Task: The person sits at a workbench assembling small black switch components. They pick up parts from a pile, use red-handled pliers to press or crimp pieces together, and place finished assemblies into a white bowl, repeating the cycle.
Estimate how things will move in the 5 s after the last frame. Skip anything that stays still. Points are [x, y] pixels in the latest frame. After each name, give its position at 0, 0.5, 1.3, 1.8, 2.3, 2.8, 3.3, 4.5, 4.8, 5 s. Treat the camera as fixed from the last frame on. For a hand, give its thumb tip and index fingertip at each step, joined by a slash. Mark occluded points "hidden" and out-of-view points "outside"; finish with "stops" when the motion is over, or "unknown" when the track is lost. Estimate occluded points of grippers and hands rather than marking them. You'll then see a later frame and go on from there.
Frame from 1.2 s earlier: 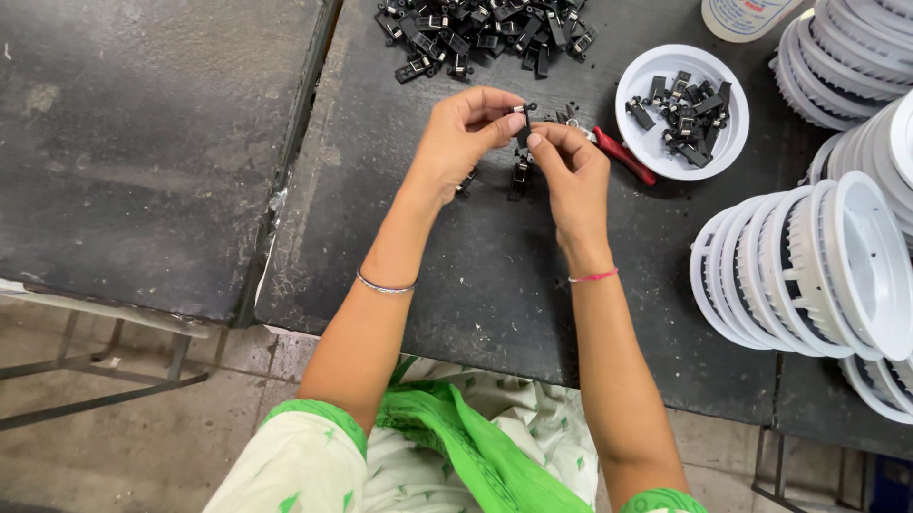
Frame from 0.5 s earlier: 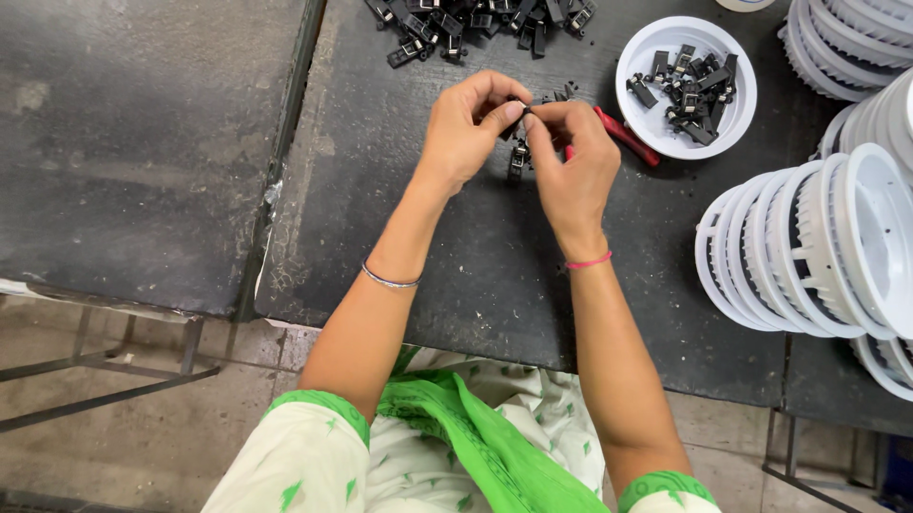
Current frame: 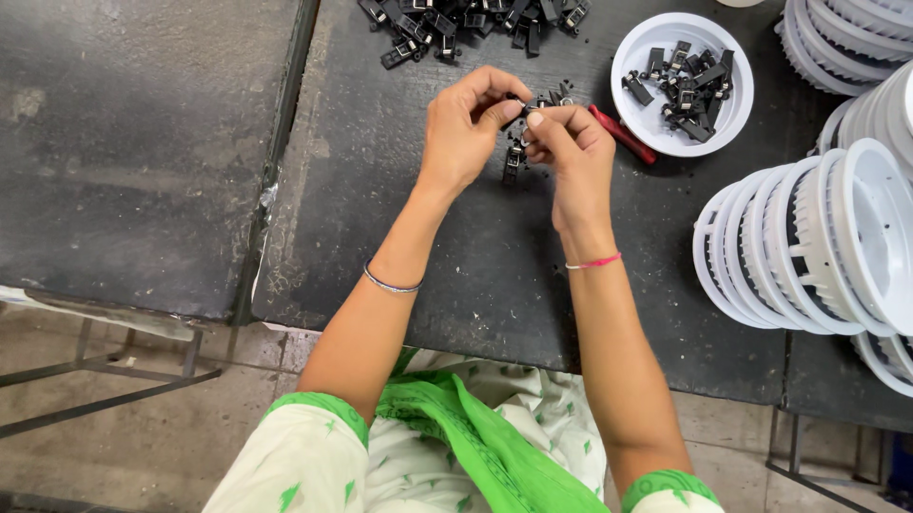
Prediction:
red-handled pliers: [603, 124] [603, 124] [603, 124] [592, 133] [577, 124] [536, 135] [533, 138] [549, 142] [567, 149] [567, 149]
small black switch component: [514, 114] [472, 95] [459, 100] [459, 102] [467, 104] [465, 99] [466, 99] [463, 101] [485, 117] [479, 108]
left hand: [513, 103]/[518, 96] [505, 87]/[508, 84] [490, 84]/[498, 72] [494, 89]/[496, 78] [501, 94]/[507, 86] [495, 90]/[502, 84] [500, 88]/[507, 84] [497, 93]/[503, 83] [523, 114]/[525, 99] [509, 115]/[499, 83]
right hand: [532, 112]/[533, 116] [553, 110]/[541, 107] [554, 128]/[560, 92] [557, 143]/[604, 100] [570, 127]/[597, 103] [507, 130]/[533, 89] [504, 135]/[528, 92] [526, 133]/[563, 91] [530, 120]/[537, 107] [552, 111]/[559, 107]

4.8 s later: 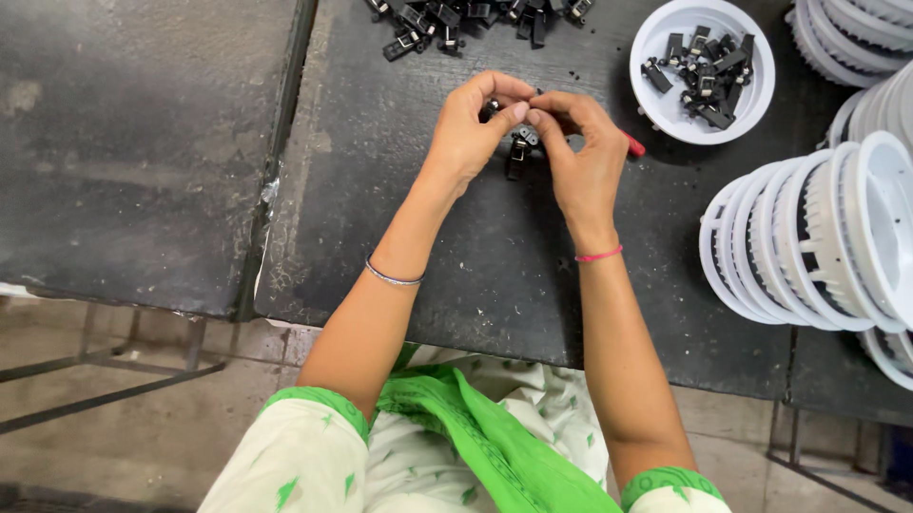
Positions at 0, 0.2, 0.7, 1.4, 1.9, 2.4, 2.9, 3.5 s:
small black switch component: [488, 110] [482, 101] [488, 98] [497, 93] [513, 111] [522, 119] [523, 121] [707, 86]
left hand: [527, 106]/[529, 91] [513, 107]/[502, 74] [489, 104]/[497, 64] [523, 103]/[514, 79] [511, 92]/[521, 81] [522, 102]/[530, 93] [519, 109]/[526, 100] [487, 74]/[479, 47]
right hand: [534, 112]/[541, 100] [557, 103]/[564, 99] [564, 100]/[567, 88] [541, 107]/[549, 100] [544, 106]/[553, 90] [538, 113]/[553, 95] [531, 118]/[552, 97] [685, 91]/[703, 77]

